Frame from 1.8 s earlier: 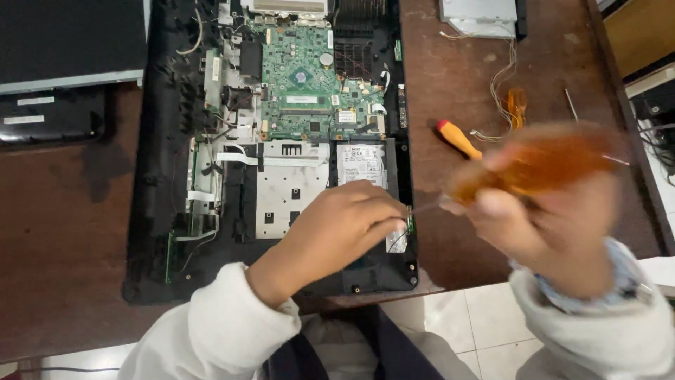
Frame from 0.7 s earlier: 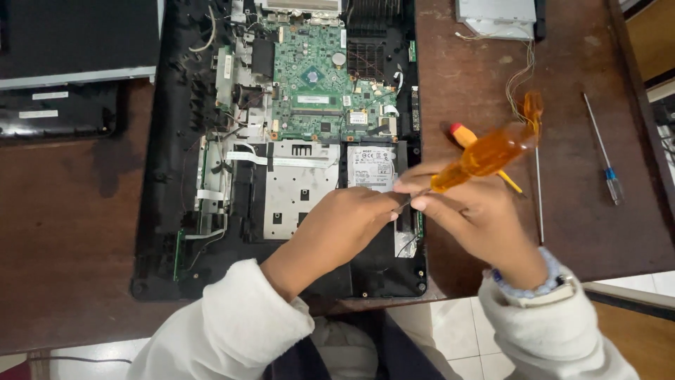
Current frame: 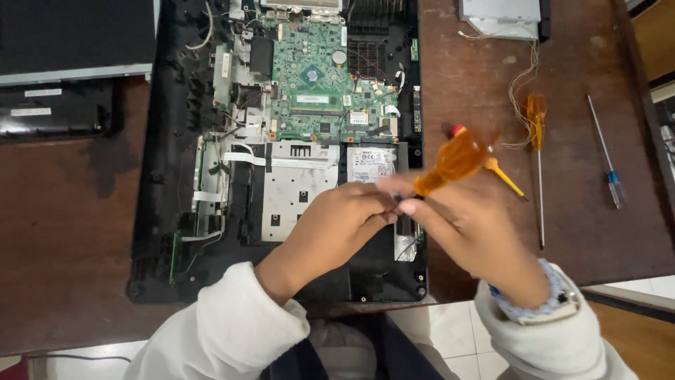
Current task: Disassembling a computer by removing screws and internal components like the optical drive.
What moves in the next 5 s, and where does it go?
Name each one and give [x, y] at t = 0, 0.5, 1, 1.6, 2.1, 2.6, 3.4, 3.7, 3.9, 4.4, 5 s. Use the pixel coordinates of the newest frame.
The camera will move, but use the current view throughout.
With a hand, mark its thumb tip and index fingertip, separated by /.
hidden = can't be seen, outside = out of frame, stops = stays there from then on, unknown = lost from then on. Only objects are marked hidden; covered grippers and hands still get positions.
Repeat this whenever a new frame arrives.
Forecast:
open black computer chassis with motherboard: [285, 146] [285, 146] [271, 152] [305, 159] [296, 136] [280, 137] [244, 138] [250, 153] [246, 148] [255, 146] [255, 146]
long screwdriver with translucent orange handle: [430, 182] [432, 198] [439, 181] [559, 206] [522, 232] [521, 242] [519, 257] stops
silver optical drive with black bezel: [503, 15] [503, 15] [503, 15] [503, 15] [503, 15] [514, 44] outside [282, 376] [272, 364] outside [84, 349]
left hand: [393, 219]/[395, 218] [398, 224]/[396, 227] [173, 253]/[126, 211] [195, 258]/[185, 239] [194, 195]/[197, 181] unknown
right hand: [400, 208]/[389, 191] [402, 213]/[406, 208] [394, 212]/[399, 204] [533, 234]/[529, 253] [510, 208]/[527, 231] [510, 79]/[545, 100] outside outside/[338, 366] outside/[325, 352] outside outside/[225, 360]

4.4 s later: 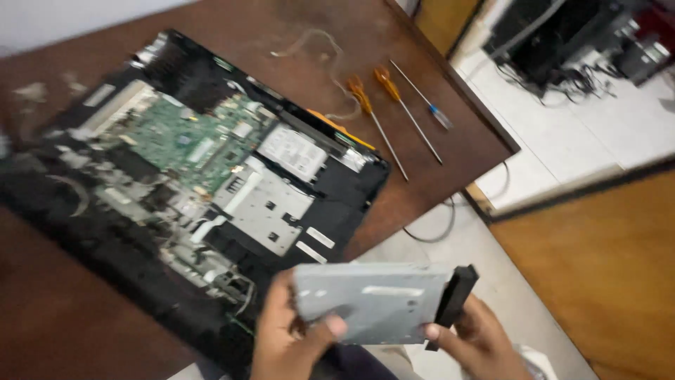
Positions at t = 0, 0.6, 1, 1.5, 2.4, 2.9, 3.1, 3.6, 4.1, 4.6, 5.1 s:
open black computer chassis with motherboard: [200, 190] [200, 190] [200, 190] [200, 190] [201, 207] [197, 204] [204, 203] [211, 200] [208, 206] [210, 205] [205, 202]
silver optical drive with black bezel: [380, 304] [262, 359] [305, 334] [371, 314] [349, 269] [345, 266] [348, 265] [361, 268] [366, 279] [322, 231] [314, 229]
left hand: [341, 326]/[317, 273] [241, 367]/[214, 340] [269, 304]/[259, 263] [347, 293]/[320, 242] [321, 314]/[325, 296] [327, 315]/[325, 301] [322, 313]/[323, 304] [328, 315]/[328, 298] [296, 305]/[297, 272] [313, 304]/[304, 274] [304, 299]/[303, 273]
right hand: [431, 330]/[425, 297] [362, 330]/[340, 317] [395, 317]/[350, 306] [419, 320]/[397, 292] [371, 270]/[362, 255] [364, 256]/[354, 250] [363, 258]/[357, 250] [379, 263]/[372, 257] [388, 291]/[388, 281] [379, 266]/[374, 256] [364, 266]/[354, 272]

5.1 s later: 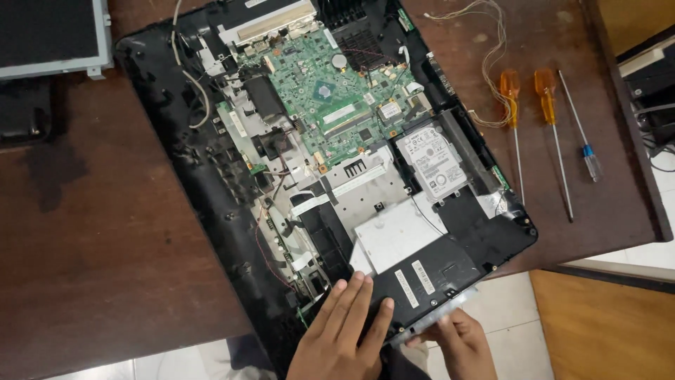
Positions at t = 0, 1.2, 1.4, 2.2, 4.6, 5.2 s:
open black computer chassis with motherboard: [325, 169] [329, 153] [327, 151] [333, 162] [407, 218] [407, 218]
long screwdriver with translucent orange handle: [515, 133] [515, 133] [515, 133] [515, 133] [492, 45] [632, 159]
silver optical drive with black bezel: [401, 236] [379, 211] [381, 209] [464, 172] stops
left hand: [382, 328]/[391, 298] [351, 195]/[336, 174] [349, 194]/[338, 169] [158, 118]/[136, 104] [119, 361]/[118, 361] [477, 328]/[482, 316]
right hand: [439, 307]/[418, 300] [432, 273]/[418, 256] [434, 273]/[419, 256] [452, 275]/[435, 253] [500, 46]/[509, 42] [634, 168]/[611, 148]

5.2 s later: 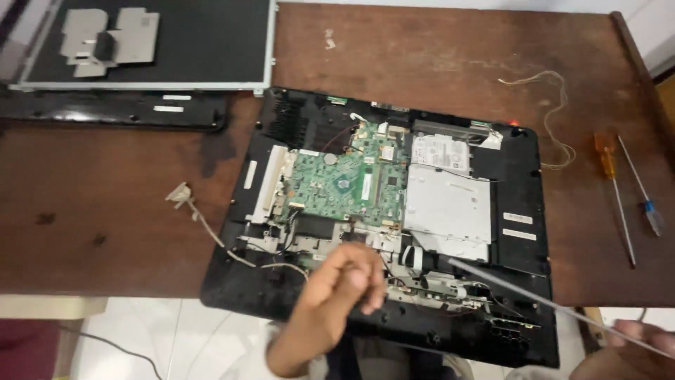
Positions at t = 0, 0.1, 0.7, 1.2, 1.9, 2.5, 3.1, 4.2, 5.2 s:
long screwdriver with translucent orange handle: [628, 338] [618, 347] [539, 362] [536, 365] [550, 348] [549, 203] [448, 136] [441, 145] [436, 152]
left hand: [361, 273]/[372, 277] [374, 278]/[384, 288] [372, 280]/[380, 283] [369, 277]/[378, 281] [380, 280]/[387, 271] [410, 221]/[416, 184] [407, 182]/[404, 181] [408, 185]/[408, 187] [409, 182]/[411, 184]
right hand: [602, 317]/[598, 298] [646, 372]/[634, 335] [571, 353]/[529, 346] [571, 376]/[536, 343] outside/[615, 348] [573, 202]/[625, 188] [433, 131]/[456, 112] [429, 154]/[424, 134] [412, 162]/[415, 158]

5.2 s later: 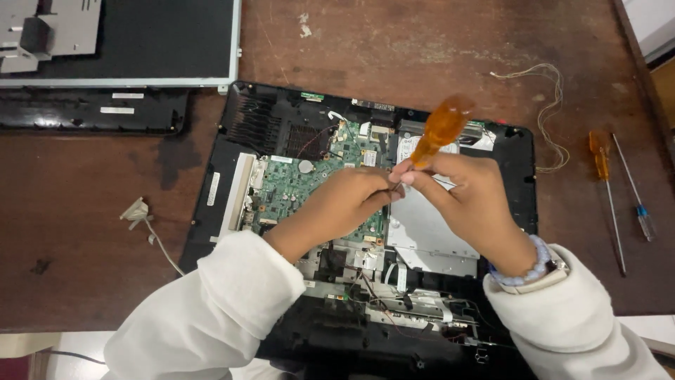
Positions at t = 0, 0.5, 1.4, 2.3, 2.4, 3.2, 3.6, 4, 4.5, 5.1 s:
open black computer chassis with motherboard: [367, 229] [367, 229] [378, 217] [382, 228] stops
long screwdriver with translucent orange handle: [425, 155] [423, 159] [600, 228] stops
gray metal heatsink plate with black pad: [42, 32] [42, 32] [42, 32] [55, 23] [60, 24] [356, 169] [330, 178] [324, 167] [314, 168] [334, 169]
left hand: [395, 192]/[397, 193] [397, 197]/[389, 203] [264, 291]/[240, 253] [64, 32]/[27, 29] [61, 34]/[36, 37] [358, 179]/[351, 178] [324, 190]/[315, 172] [315, 192]/[317, 174] [257, 135]/[251, 133] [271, 151]/[259, 142]
right hand: [398, 174]/[401, 169] [403, 181]/[404, 174] [580, 179]/[596, 173] unknown

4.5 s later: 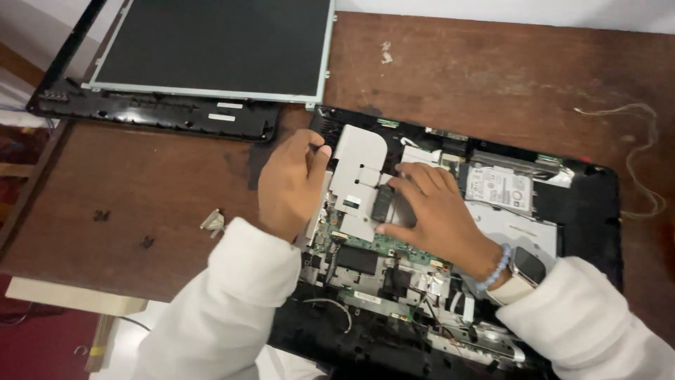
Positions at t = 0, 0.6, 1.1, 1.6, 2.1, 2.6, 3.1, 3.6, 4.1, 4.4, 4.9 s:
long screwdriver with translucent orange handle: outside outside outside outside outside outside [670, 237] [590, 197] [471, 211] [484, 214] [486, 211]
gray metal heatsink plate with black pad: [378, 188] [396, 191] [384, 197] [385, 197] [391, 199] [392, 194] [401, 190] stops
left hand: [330, 152]/[323, 150] [338, 168]/[327, 158] [350, 185]/[350, 164] [362, 229]/[374, 191] [360, 223]/[401, 193] [372, 240]/[395, 220] [379, 235]/[401, 219] [382, 235]/[411, 216] [383, 233]/[416, 212] [381, 229]/[412, 215] [381, 221]/[403, 218]
right hand: [383, 225]/[389, 184] [405, 235]/[410, 194] [387, 239]/[390, 199] [386, 236]/[389, 198] [404, 201]/[408, 179] [637, 216]/[645, 198] [656, 230]/outside [604, 176]/outside [477, 186]/[525, 137] [494, 183]/[549, 138] [499, 184]/[551, 136]

